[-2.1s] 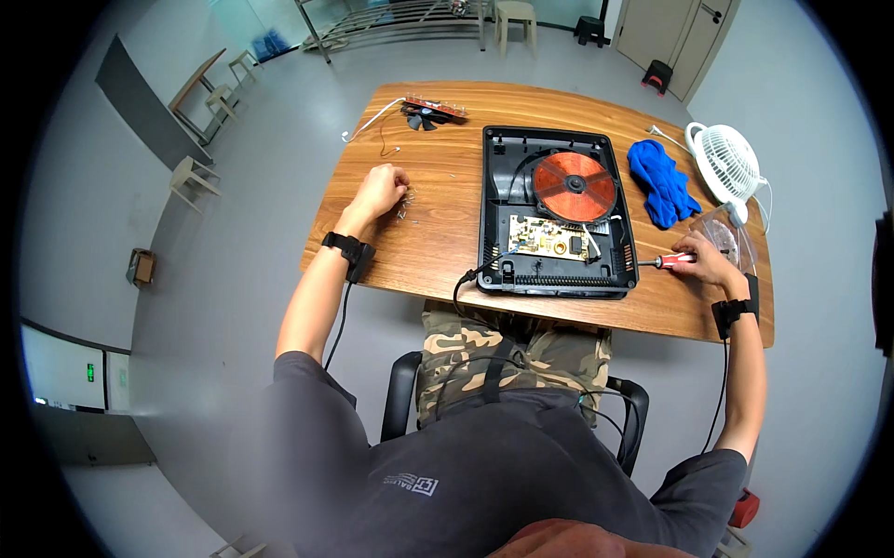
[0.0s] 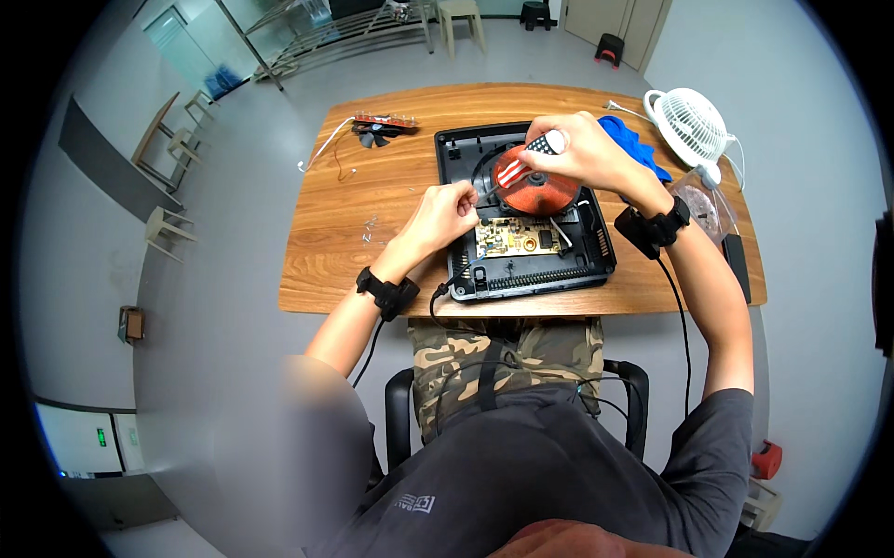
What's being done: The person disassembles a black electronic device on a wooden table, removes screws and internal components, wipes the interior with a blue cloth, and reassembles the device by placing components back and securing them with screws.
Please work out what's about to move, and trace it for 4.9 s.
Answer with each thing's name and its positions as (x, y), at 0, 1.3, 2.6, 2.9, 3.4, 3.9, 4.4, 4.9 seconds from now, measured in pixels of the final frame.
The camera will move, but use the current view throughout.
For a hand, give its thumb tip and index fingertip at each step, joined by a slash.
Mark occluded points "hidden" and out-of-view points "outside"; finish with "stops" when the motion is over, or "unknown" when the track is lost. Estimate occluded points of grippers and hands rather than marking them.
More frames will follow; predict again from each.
screwdriver with stars-and-stripes handle: (521, 165) (512, 184) (509, 181) (508, 181) (508, 177) (512, 177) (509, 181) (504, 188)
left hand: (472, 211)/(470, 203) (476, 217)/(470, 210) (480, 257)/(474, 226) stops
right hand: (522, 158)/(535, 148) (513, 184)/(524, 163) (509, 176)/(518, 162) (509, 174)/(517, 158) (509, 170)/(520, 155) (513, 170)/(526, 155) (511, 174)/(517, 161) (504, 183)/(513, 170)

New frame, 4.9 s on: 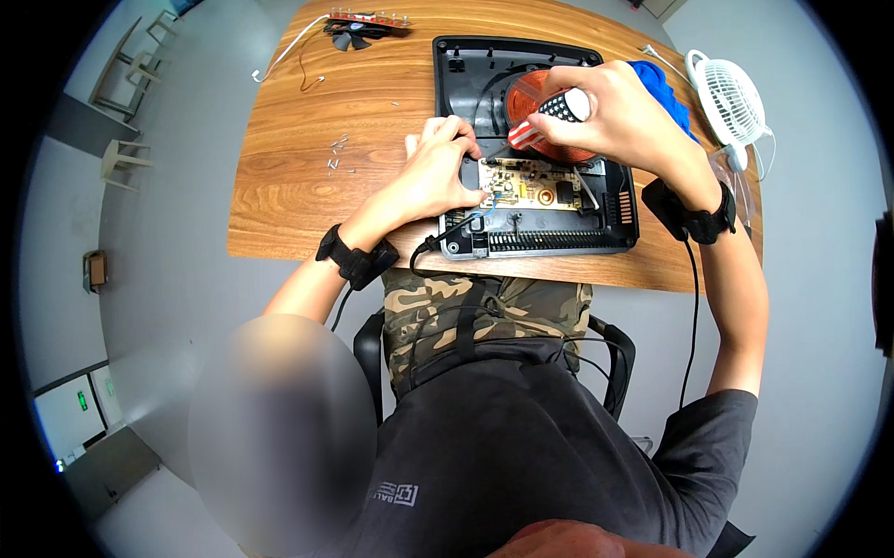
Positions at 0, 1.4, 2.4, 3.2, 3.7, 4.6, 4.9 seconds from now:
screwdriver with stars-and-stripes handle: (534, 127) (506, 125) (512, 135) (498, 128) (495, 132) (489, 129) (497, 125)
right hand: (538, 122)/(549, 104) (501, 121)/(521, 92) (521, 112)/(539, 110) (484, 109)/(514, 87) (483, 119)/(500, 95) (462, 112)/(502, 83) (491, 112)/(508, 86)

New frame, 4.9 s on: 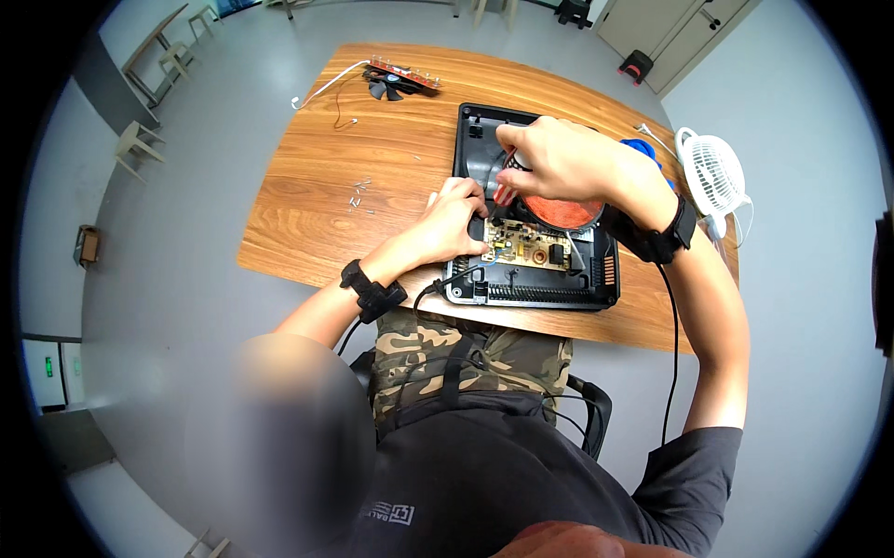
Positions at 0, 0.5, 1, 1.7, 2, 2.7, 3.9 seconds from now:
left hand: (483, 249)/(482, 219) (482, 248)/(481, 217) (481, 248)/(481, 216) (481, 247)/(480, 217) (478, 247)/(480, 215) (480, 247)/(480, 217) (475, 224)/(480, 198)
right hand: (505, 177)/(520, 156) (514, 194)/(514, 152) (496, 167)/(515, 149) (511, 182)/(528, 159) (498, 179)/(520, 166) (502, 173)/(530, 164) (506, 193)/(520, 163)

